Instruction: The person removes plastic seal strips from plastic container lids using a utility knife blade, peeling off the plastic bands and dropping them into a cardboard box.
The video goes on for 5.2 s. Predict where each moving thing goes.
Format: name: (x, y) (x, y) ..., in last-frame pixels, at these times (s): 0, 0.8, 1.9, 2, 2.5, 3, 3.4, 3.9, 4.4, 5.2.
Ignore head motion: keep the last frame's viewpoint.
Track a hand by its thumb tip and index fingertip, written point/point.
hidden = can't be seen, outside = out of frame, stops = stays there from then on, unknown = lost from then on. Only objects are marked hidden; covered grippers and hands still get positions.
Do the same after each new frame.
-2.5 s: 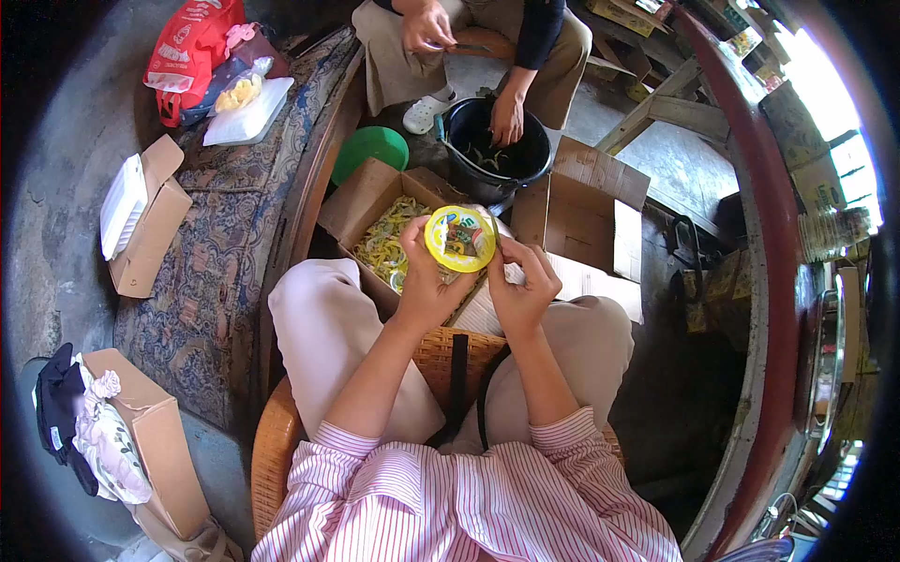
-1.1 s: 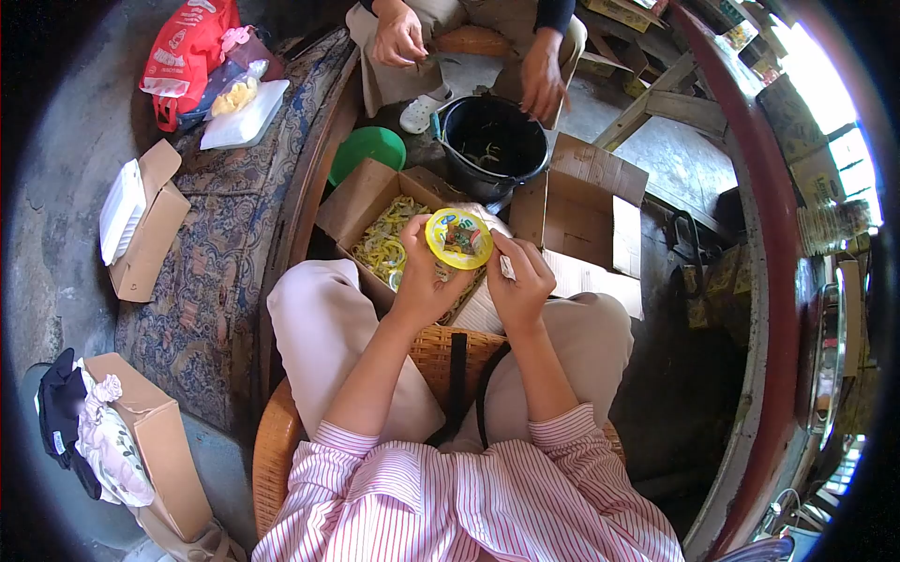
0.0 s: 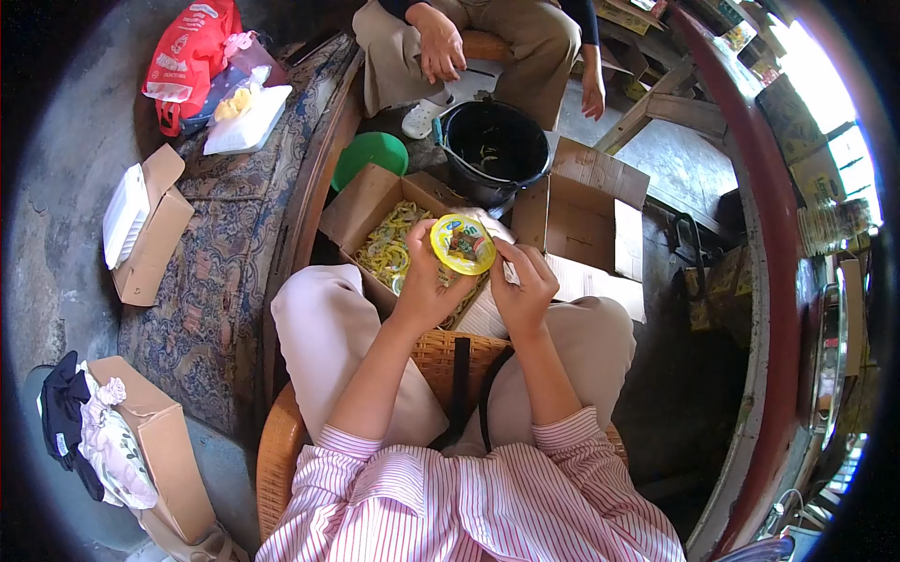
clear plastic cup with yellow lid: (461, 244) (451, 237) (462, 254) (461, 251) (463, 255) (466, 262) (467, 260) stops
left hand: (473, 273)/(437, 220) (467, 263)/(424, 216) (488, 282)/(444, 226) (486, 281)/(445, 221) (484, 287)/(455, 223) (482, 297)/(466, 228) (491, 289)/(456, 229) (488, 283)/(458, 226) (487, 286)/(465, 227) (483, 285)/(454, 227)

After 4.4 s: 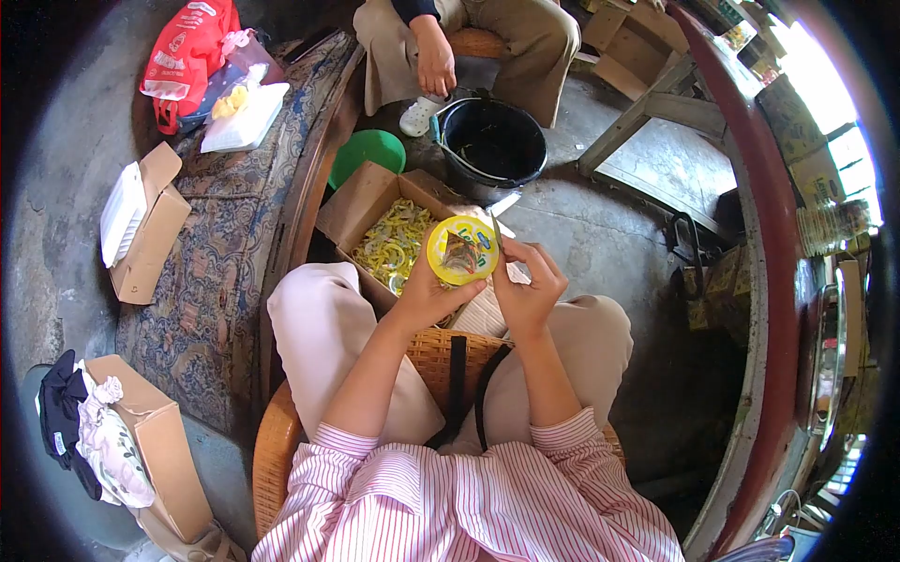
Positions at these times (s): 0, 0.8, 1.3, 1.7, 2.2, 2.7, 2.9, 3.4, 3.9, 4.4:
clear plastic cup with yellow lid: (461, 251) (462, 252) (456, 242) (458, 249) (459, 252) (453, 249) (452, 247) (450, 229) (445, 234) (444, 241)
left hand: (483, 284)/(461, 225) (479, 283)/(450, 225) (477, 273)/(453, 224) (476, 282)/(458, 229) (472, 276)/(465, 231) (472, 265)/(461, 227) (474, 267)/(461, 227) (466, 252)/(437, 215) (464, 258)/(423, 218) (467, 262)/(425, 232)

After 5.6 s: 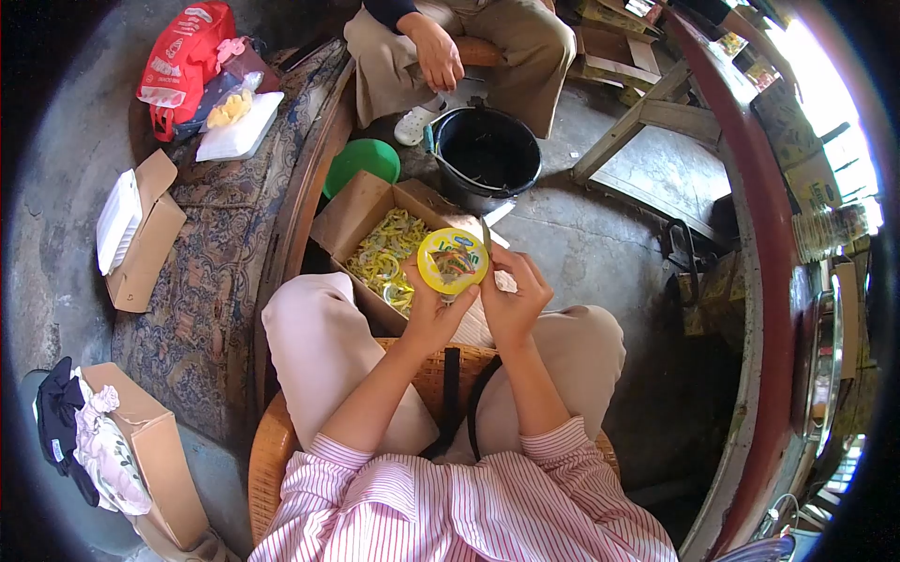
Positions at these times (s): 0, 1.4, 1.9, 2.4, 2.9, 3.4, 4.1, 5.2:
utility knife blade: (487, 236) (488, 242) (483, 241) (492, 240) (485, 242) (475, 252) (482, 248) (491, 243)
left hand: (465, 284)/(436, 254) (477, 288)/(438, 250) (471, 290)/(450, 244) (457, 284)/(443, 233) (463, 283)/(434, 230) (460, 277)/(442, 240) (473, 298)/(449, 244) (445, 287)/(430, 233)
right hand: (490, 263)/(494, 245) (490, 263)/(494, 246) (487, 266)/(491, 249) (491, 265)/(497, 250) (487, 266)/(492, 255) (481, 271)/(483, 262) (492, 270)/(492, 259) (490, 265)/(497, 252)

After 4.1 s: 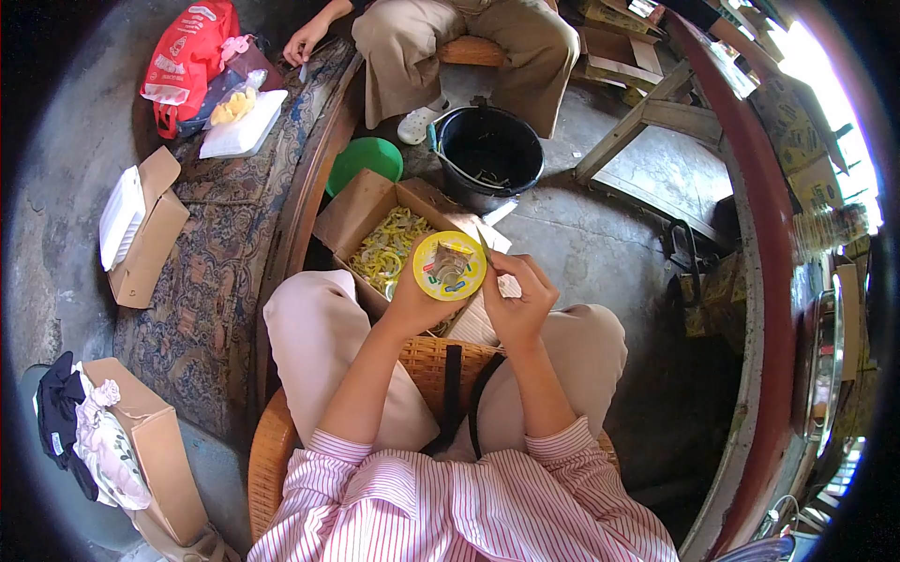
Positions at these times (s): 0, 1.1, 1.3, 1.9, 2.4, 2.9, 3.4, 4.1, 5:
clear plastic cup with yellow lid: (450, 266) (439, 265) (438, 262) (436, 246) (438, 248) (442, 252) (450, 256) stops
left hand: (474, 295)/(451, 240) (447, 283)/(432, 229) (443, 277)/(423, 224) (445, 266)/(408, 219) (464, 274)/(415, 225) (465, 280)/(415, 234) (475, 284)/(424, 243) (473, 287)/(430, 245) (467, 293)/(430, 242)
right hand: (493, 266)/(493, 256) (492, 262)/(499, 249) (489, 262)/(496, 250) (473, 269)/(479, 262) (475, 269)/(483, 258) (482, 266)/(489, 255) (487, 264)/(492, 250) stops

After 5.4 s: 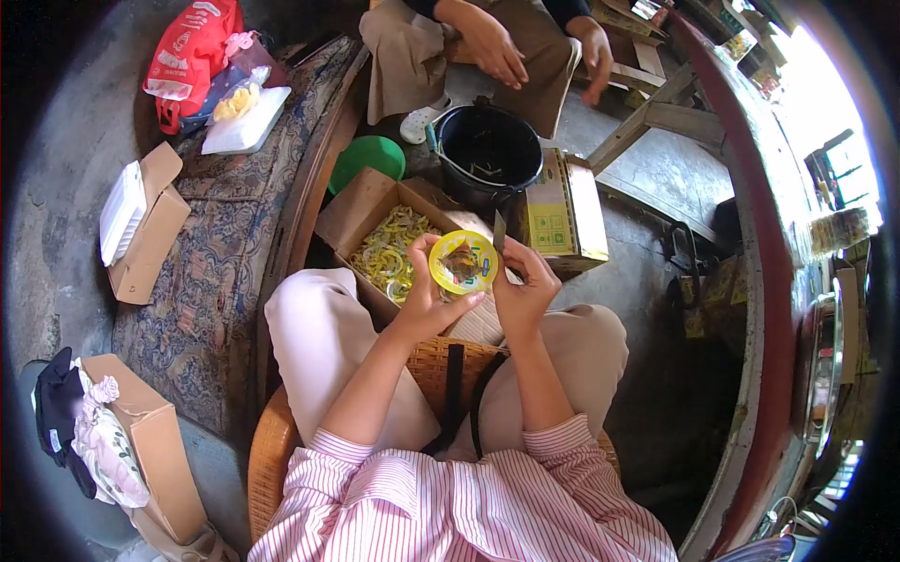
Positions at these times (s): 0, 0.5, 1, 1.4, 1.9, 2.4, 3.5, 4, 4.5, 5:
clear plastic cup with yellow lid: (463, 263) (445, 247) (453, 254) (448, 250) (425, 234) (411, 229) (410, 234) (412, 235) (415, 235) (420, 236)
utility knife blade: (499, 232) (496, 238) (490, 242) (494, 235) (508, 227) hidden (837, 341) (841, 299) (838, 303) (839, 307)
left hand: (478, 294)/(442, 242) (465, 276)/(424, 230) (470, 284)/(433, 232) (462, 279)/(430, 229) (441, 260)/(403, 216) (417, 247)/(393, 212) (409, 245)/(391, 217) (411, 247)/(391, 217) (415, 250)/(393, 216) (423, 252)/(398, 216)

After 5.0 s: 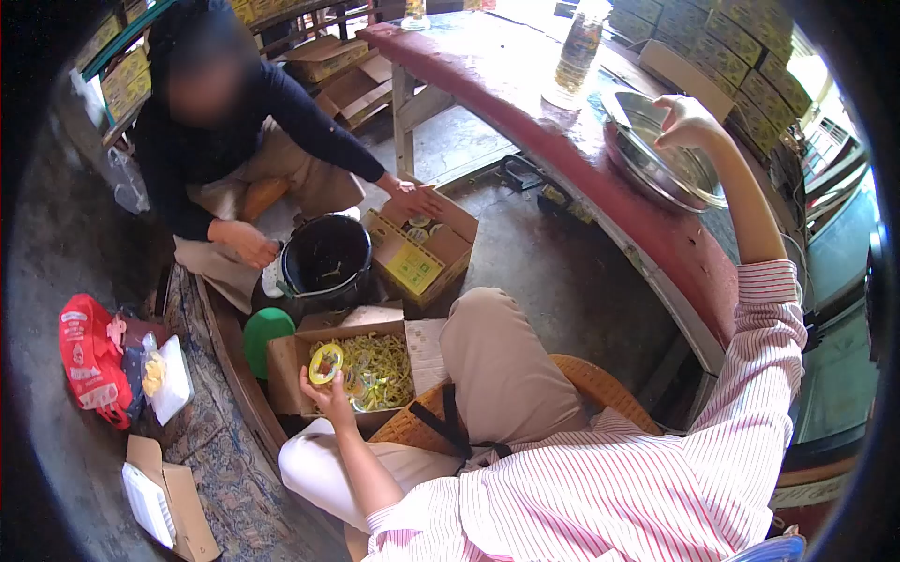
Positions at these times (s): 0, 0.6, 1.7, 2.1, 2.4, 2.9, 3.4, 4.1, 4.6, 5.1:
clear plastic cup with yellow lid: (326, 365) (328, 361) (309, 356) (333, 268) (335, 265) (343, 268) (335, 252) (345, 329) (338, 357) (342, 358)
left hand: (336, 373)/(304, 365) (341, 370)/(305, 362) (317, 364)/(289, 361) (298, 362)/(281, 365) (294, 365)/(288, 358) (237, 431)/(241, 401) outside (343, 352)/(326, 341) (362, 359)/(335, 347) (367, 364)/(338, 349)
right hand: (665, 141)/(659, 102) (674, 141)/(664, 121) (347, 383)/(340, 346) (342, 273)/(355, 258) (340, 271)/(352, 258) (354, 276)/(364, 262) (348, 262)/(354, 264) (376, 348)/(372, 319) (545, 119)/(550, 103) (606, 101)/(611, 86)

